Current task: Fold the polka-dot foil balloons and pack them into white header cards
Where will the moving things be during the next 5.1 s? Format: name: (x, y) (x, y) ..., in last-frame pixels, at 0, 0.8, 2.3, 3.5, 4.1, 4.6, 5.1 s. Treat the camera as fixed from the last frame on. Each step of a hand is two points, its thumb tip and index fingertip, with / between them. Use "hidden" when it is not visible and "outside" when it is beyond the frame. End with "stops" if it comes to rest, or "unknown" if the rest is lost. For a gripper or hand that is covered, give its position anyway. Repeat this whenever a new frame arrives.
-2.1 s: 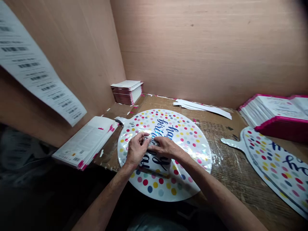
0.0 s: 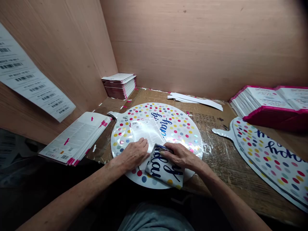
polka-dot foil balloon: (165, 167) (161, 152) hidden hidden hidden hidden hidden
white header card: (146, 136) (150, 118) (161, 135) (186, 161) (187, 165) stops
left hand: (148, 153)/(148, 149) (151, 139)/(146, 135) (149, 137)/(169, 143) (179, 159)/(178, 147) (181, 162)/(180, 150) (181, 162)/(180, 150) (181, 163)/(182, 152)
right hand: (161, 152)/(167, 156) (166, 136)/(168, 134) unknown

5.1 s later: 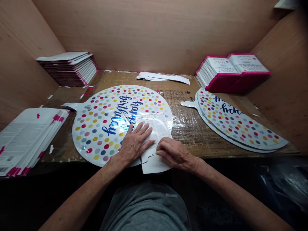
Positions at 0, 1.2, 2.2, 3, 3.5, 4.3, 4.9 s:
white header card: (155, 141) (150, 137) (127, 117) (58, 65) (48, 54) (50, 52) (53, 55)
left hand: (152, 141)/(153, 130) (152, 172)/(150, 157) (127, 126)/(128, 125) (51, 75)/(49, 78) (50, 76)/(53, 81) (8, 43)/(25, 54) (42, 60)/(42, 63)
right hand: (155, 154)/(157, 156) (162, 165)/(158, 157) (132, 136)/(135, 132) (85, 162)/(89, 160) (89, 141)/(97, 144) (85, 124)/(91, 131) (85, 118)/(90, 124)

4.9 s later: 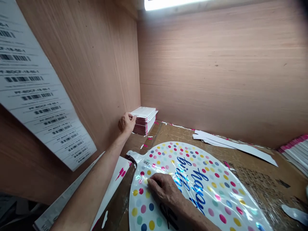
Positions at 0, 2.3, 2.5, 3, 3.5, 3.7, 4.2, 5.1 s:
polka-dot foil balloon: (193, 189) (165, 165) (187, 197) (180, 205) (205, 223) (200, 220) outside (204, 168)
left hand: (135, 115)/(133, 116) (134, 185)/(139, 179) (140, 170)/(145, 167) (153, 168)/(148, 161) (211, 220)/(197, 195) outside outside (181, 168)/(177, 179)
right hand: (150, 180)/(151, 189) (135, 172)/(143, 181) (137, 173)/(145, 181) (199, 180)/(202, 189) (218, 210)/(213, 193) (214, 210)/(211, 189) outside (248, 175)/(237, 176)

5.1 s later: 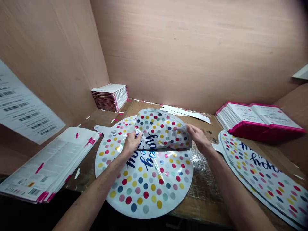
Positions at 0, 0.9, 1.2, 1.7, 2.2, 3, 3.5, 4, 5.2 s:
polka-dot foil balloon: (163, 131) (166, 135) (165, 135) (161, 133) (170, 147) (146, 142) (140, 149) (144, 147) (147, 175)
left hand: (142, 132)/(140, 140) (162, 133)/(155, 124) (165, 133)/(160, 124) (154, 128)/(151, 123) (161, 148)/(153, 145) (130, 155)/(129, 152) (125, 150)/(130, 147) (132, 148)/(130, 144) (79, 165)/(82, 166)
right hand: (182, 126)/(179, 130) (188, 142)/(188, 145) (179, 148)/(178, 136) (177, 143)/(171, 140) (158, 168)/(159, 151) (151, 140)/(155, 144) (139, 167)/(133, 161) (150, 143)/(156, 145) (146, 161)/(152, 165)

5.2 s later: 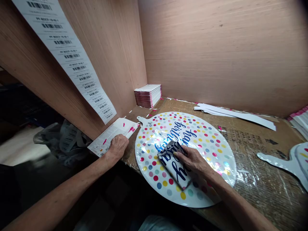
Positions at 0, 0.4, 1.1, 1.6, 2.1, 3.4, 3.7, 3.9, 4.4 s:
polka-dot foil balloon: (175, 164) (185, 161) (194, 187) (189, 183) (189, 169) hidden hidden hidden hidden
white header card: (112, 135) (132, 140) (170, 150) (170, 137) hidden (185, 139) (191, 147) (194, 168) (201, 188)
right hand: (175, 152)/(180, 158) (186, 148)/(189, 152) (191, 167)/(198, 174) (188, 166)/(192, 153) (194, 150)/(196, 153) (178, 164)/(173, 155) unknown

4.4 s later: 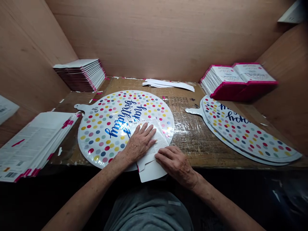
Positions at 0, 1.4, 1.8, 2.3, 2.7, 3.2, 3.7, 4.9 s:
white header card: (152, 151) (151, 138) (144, 132) (121, 116) (78, 72) (76, 64) stops
polka-dot foil balloon: (125, 127) (125, 127) (125, 127) (125, 127) (125, 127) (125, 125) (133, 133) (134, 136)
left hand: (156, 140)/(158, 132) (146, 152)/(140, 151) (141, 143)/(141, 142) (108, 128)/(114, 133) (61, 74)/(62, 79) (83, 137)/(77, 144) (95, 149)/(93, 161) (97, 121)/(90, 121)
right hand: (158, 160)/(156, 158) (159, 162)/(159, 151) (151, 152)/(148, 145) (118, 132)/(122, 133) (93, 173)/(92, 170) (82, 116)/(90, 120) (85, 126)/(89, 125) (147, 113)/(147, 118)

